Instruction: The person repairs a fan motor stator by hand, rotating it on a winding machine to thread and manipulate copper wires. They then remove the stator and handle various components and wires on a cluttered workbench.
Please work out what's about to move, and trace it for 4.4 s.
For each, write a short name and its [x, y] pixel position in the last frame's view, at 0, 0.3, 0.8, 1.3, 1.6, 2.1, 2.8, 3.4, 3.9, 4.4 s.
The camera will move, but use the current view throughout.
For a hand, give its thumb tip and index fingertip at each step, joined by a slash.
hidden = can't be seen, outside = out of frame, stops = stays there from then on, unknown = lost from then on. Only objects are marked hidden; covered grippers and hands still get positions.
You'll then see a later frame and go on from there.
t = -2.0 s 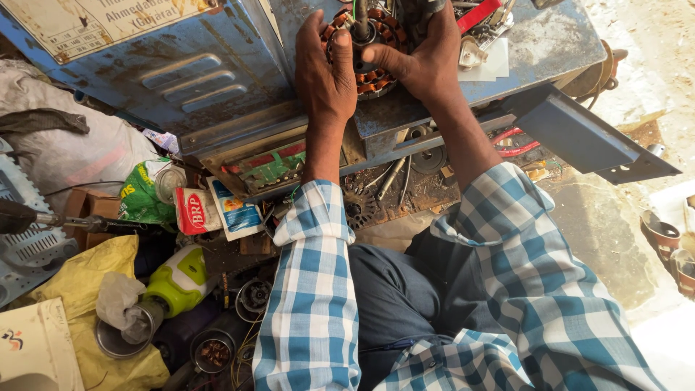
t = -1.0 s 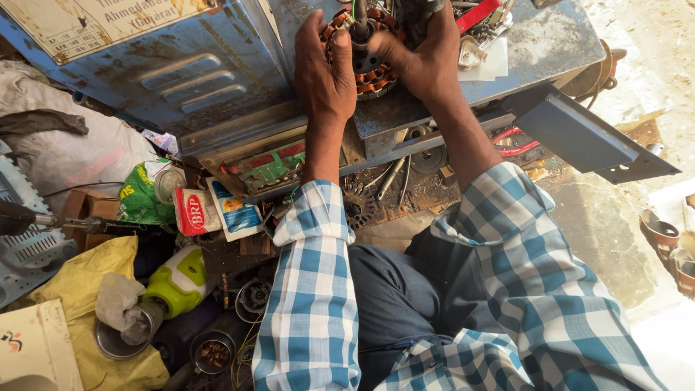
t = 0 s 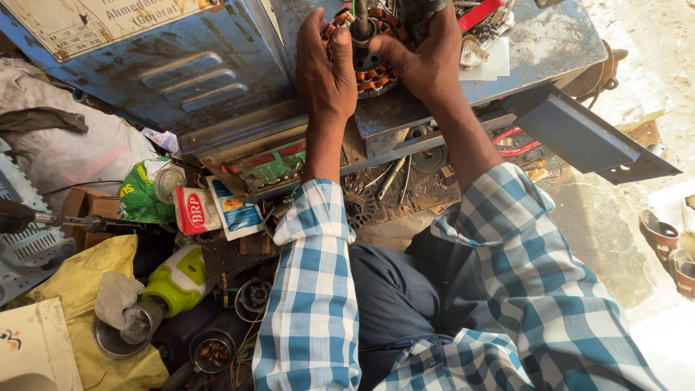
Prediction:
right hand: [372, 52]/outside [369, 56]/outside [369, 49]/outside [376, 38]/outside [367, 55]/outside [365, 57]/outside [378, 37]/outside [371, 50]/outside [368, 57]/outside [369, 50]/outside

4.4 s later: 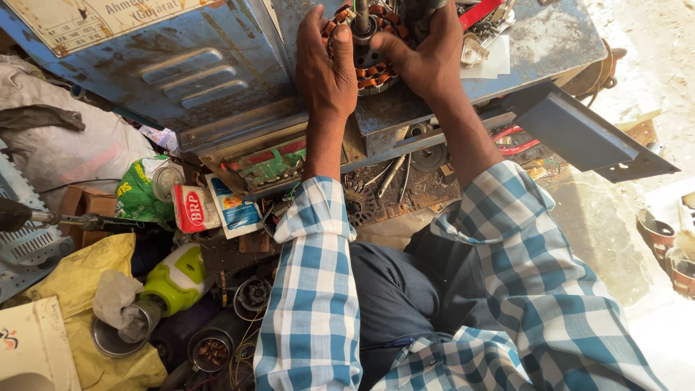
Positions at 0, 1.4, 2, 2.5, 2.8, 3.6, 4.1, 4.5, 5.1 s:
right hand: [369, 45]/outside [373, 45]/outside [380, 27]/outside [381, 32]/outside [373, 42]/outside [379, 39]/outside [369, 49]/outside [375, 38]/outside [373, 44]/[408, 1]

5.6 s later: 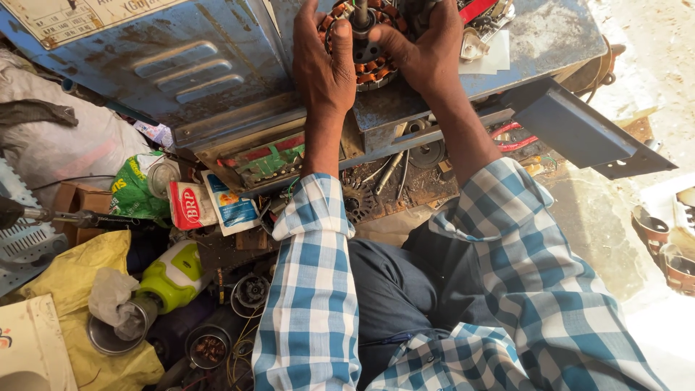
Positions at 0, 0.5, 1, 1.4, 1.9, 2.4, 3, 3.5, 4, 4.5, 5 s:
right hand: [371, 40]/outside [377, 27]/outside [366, 43]/outside [369, 42]/outside [378, 23]/outside [369, 40]/outside [374, 33]/outside [369, 34]/[396, 2] [376, 26]/[393, 2] [368, 34]/[399, 2] [370, 27]/outside

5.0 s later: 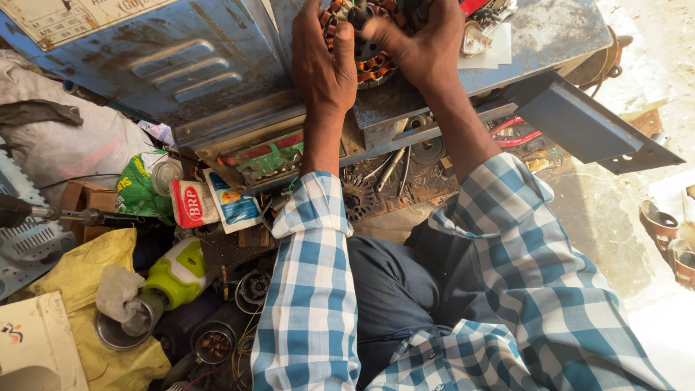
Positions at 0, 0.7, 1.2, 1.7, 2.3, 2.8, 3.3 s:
copper-wound fan stator with shaft: [364, 36] [362, 40] [362, 43] [364, 40] [369, 43] [376, 44] [375, 42]
left hand: [346, 36]/outside [342, 32]/outside [365, 120]/[354, 79] [366, 134]/[326, 64] [373, 142]/[336, 66] [386, 157]/[347, 70] [393, 159]/[366, 83]
right hand: [372, 20]/outside [404, 33]/[444, 6] [386, 94]/[402, 44] [390, 104]/[401, 58] [390, 105]/[405, 50] [392, 102]/[406, 45] [391, 103]/[403, 50]

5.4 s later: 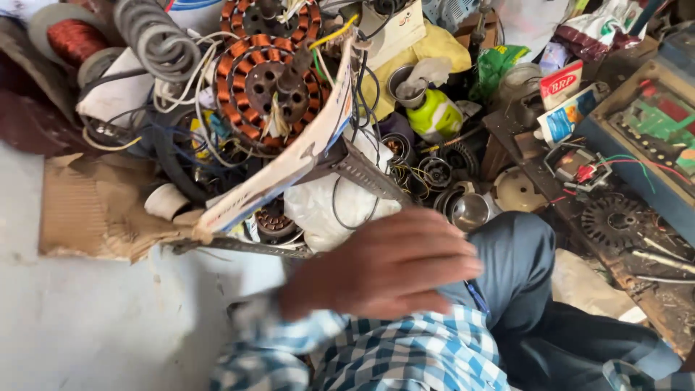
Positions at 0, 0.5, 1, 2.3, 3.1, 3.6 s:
copper-wound fan stator with shaft: [271, 92] [278, 75] hidden outside outside outside
left hand: [452, 310]/[472, 259] [319, 68]/[300, 32] unknown

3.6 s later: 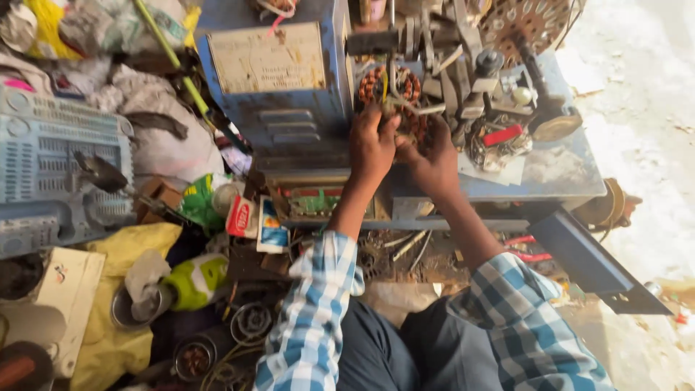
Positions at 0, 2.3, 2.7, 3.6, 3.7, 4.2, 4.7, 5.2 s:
copper-wound fan stator with shaft: [397, 128] [372, 102] stops
copper-wound fan stator with shaft: hidden outside [335, 212] [393, 144] [391, 143] [393, 141] [392, 142] [390, 134]
left hand: [397, 116]/[391, 109] outside [336, 185]/[328, 171] [386, 170]/[349, 127] [389, 173]/[354, 128] [395, 170]/[360, 129] [395, 183]/[353, 146] [382, 247]/[352, 210]
right hand: [405, 138]/[418, 119] [394, 203]/[399, 170] [383, 223]/[416, 174] [384, 181]/[427, 138] [384, 179]/[425, 135] [391, 179]/[429, 133] [406, 177]/[437, 143] [411, 221]/[424, 195]

